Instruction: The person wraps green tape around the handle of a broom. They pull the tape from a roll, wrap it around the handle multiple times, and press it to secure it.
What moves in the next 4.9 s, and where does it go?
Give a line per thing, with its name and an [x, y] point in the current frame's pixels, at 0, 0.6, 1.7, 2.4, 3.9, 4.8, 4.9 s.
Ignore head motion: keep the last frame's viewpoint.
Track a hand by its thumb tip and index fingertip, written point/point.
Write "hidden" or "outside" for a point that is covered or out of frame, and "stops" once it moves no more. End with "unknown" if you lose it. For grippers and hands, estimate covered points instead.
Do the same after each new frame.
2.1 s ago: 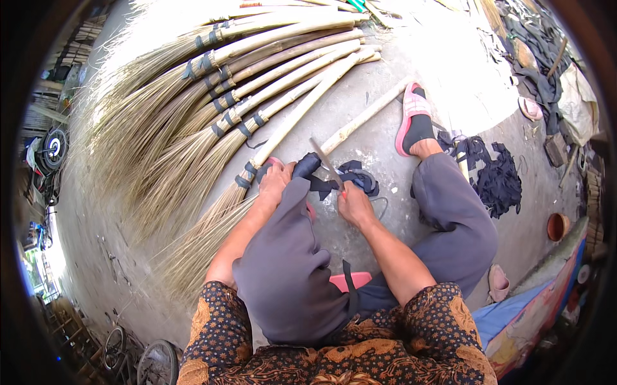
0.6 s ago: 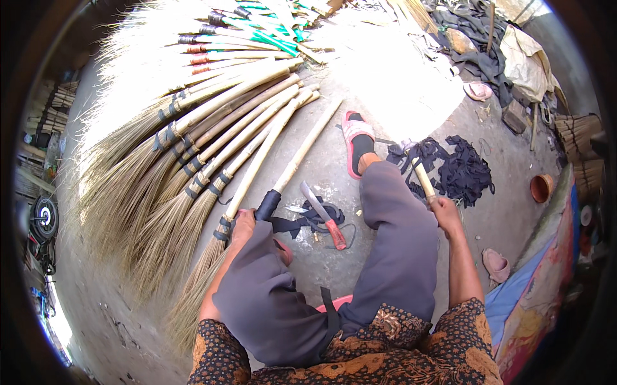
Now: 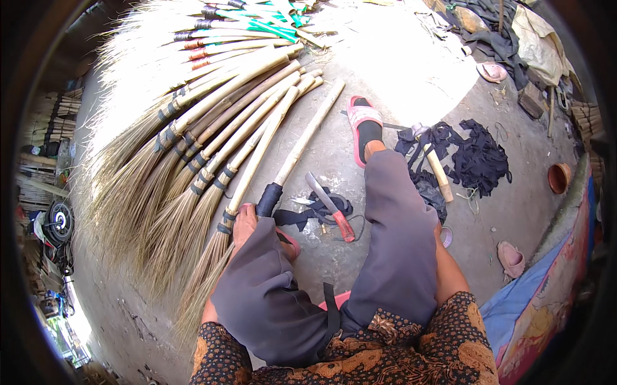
knife with red handle: [332, 209] [332, 209] [332, 209] [332, 209] [331, 203] [281, 209] [282, 207]
left hand: [262, 217]/[253, 204] [265, 222]/[257, 208] [264, 220]/[257, 206] [273, 221]/[262, 204] [266, 206]/[264, 204] stops
right hand: [418, 212]/[421, 211] [412, 211]/[418, 209] [416, 208]/[422, 206] [425, 126]/[427, 128] [339, 224]/[347, 212] [286, 226]/[300, 223] [285, 225]/[300, 223]

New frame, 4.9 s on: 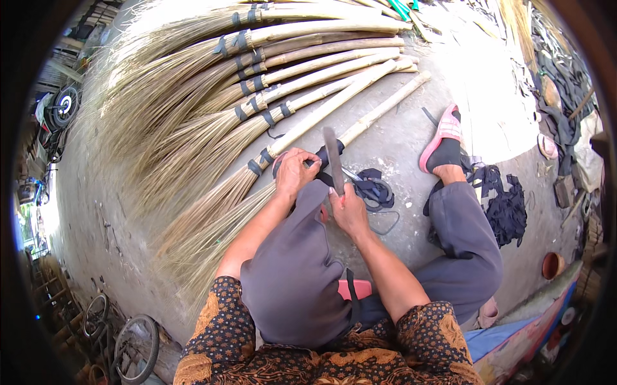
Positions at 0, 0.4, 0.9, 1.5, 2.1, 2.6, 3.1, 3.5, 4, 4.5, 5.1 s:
straw broom with bamboo handle and dark binding: [324, 156] [326, 156] [323, 156] [328, 155] [320, 157] [321, 167] [196, 158] [200, 249] [282, 274] [297, 285] [284, 297]
knife with red handle: [336, 173] [356, 161] [332, 171] [331, 178] [353, 185] [356, 203] stops
roll of green tape: hidden hidden hidden hidden hidden hidden [443, 255] [451, 249] [513, 237] [438, 253] [410, 273]
left hand: [318, 165]/[315, 160] [322, 178]/[308, 155] [321, 176]/[308, 157] [322, 177]/[309, 158] [310, 175]/[307, 153] [317, 181]/[312, 159] [211, 172]/[203, 150] [223, 269]/[196, 236] [279, 288]/[279, 262] [310, 289]/[305, 260] [400, 340]/[410, 320]
right hand: [328, 192]/[341, 195] [341, 181]/[350, 186] [327, 187]/[341, 193] [331, 188]/[345, 192] [364, 203]/[381, 192] [517, 198]/[513, 191] [449, 264]/[453, 262] [449, 256]/[451, 256] [506, 264]/[506, 254] [435, 305]/[441, 297] [412, 323]/[425, 313]

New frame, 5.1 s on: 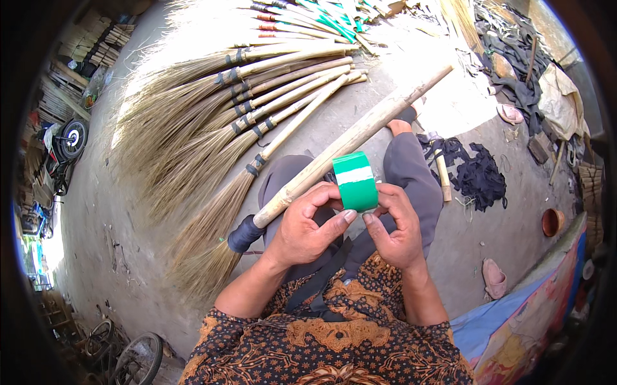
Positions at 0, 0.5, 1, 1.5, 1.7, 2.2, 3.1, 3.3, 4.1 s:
roll of green tape: [356, 182] [361, 180] [362, 190] [363, 190] [362, 188] [364, 187] [365, 190] [368, 193] [371, 191]
left hand: [352, 218]/[355, 198] [358, 218]/[361, 199] [357, 224]/[361, 207] [352, 226]/[360, 210] [356, 224]/[359, 204] [353, 223]/[363, 208] [356, 225]/[362, 205] [354, 231]/[363, 211] [358, 222]/[362, 202]
right hand: [366, 216]/[368, 194] [382, 205]/[386, 192] [376, 211]/[391, 184] [376, 214]/[391, 179] [372, 219]/[387, 182] [382, 211]/[393, 176] [388, 212]/[393, 185] [393, 207]/[396, 175] [381, 218]/[394, 183]

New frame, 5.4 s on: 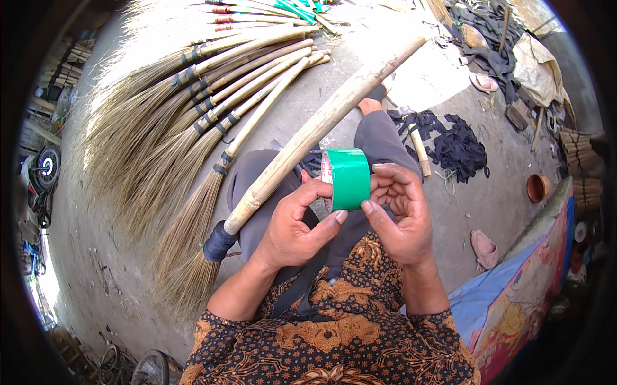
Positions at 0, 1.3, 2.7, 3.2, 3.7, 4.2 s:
left hand: [342, 217]/[346, 193] [344, 212]/[346, 194] [349, 220]/[353, 194] [350, 218]/[353, 196] [347, 218]/[351, 202] [349, 224]/[357, 198]
right hand: [363, 207]/[373, 168] [363, 210]/[371, 174] [369, 205]/[378, 168] [372, 203]/[383, 166] stops

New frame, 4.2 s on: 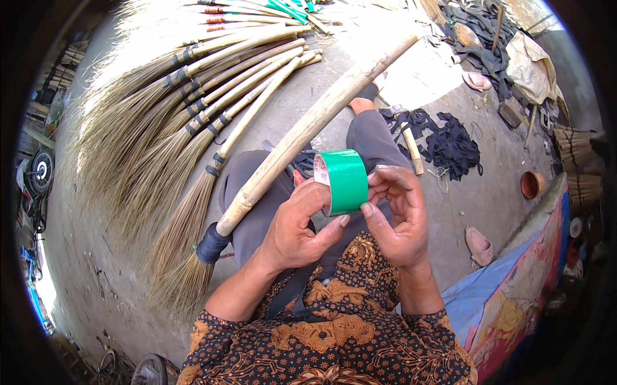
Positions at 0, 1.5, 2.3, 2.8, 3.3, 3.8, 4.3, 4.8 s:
roll of green tape: [341, 182] [344, 192] [343, 198] [345, 191] [346, 190] [342, 183] [336, 178] [338, 179]
left hand: [342, 225]/[349, 199] [331, 230]/[348, 215] [329, 236]/[345, 225] [336, 216]/[345, 201] [334, 199]/[349, 177] [338, 218]/[345, 174] [337, 219]/[340, 176] [339, 218]/[344, 172]
right hand: [364, 207]/[378, 166] [366, 217]/[367, 171] [369, 220]/[370, 190] [353, 226]/[359, 189] [350, 224]/[351, 195] [352, 210]/[356, 184] [341, 215]/[336, 205] [345, 218]/[338, 209]

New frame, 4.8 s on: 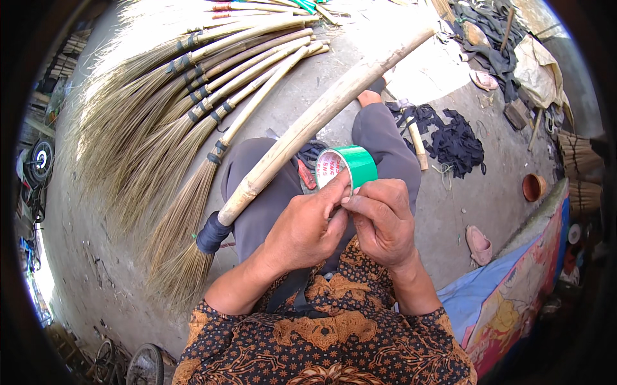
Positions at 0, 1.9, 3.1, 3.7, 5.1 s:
roll of green tape: [346, 170] [379, 163] [366, 169] [361, 177] [338, 194]
left hand: [345, 211]/[353, 163] [338, 178]/[339, 166] [344, 186]/[334, 178] [339, 183]/[330, 177] [281, 119]/[273, 115]
right hand: [351, 210]/[346, 201] [358, 198]/[368, 186] [354, 199]/[364, 185] [348, 202]/[357, 180] [325, 216]/[329, 200]

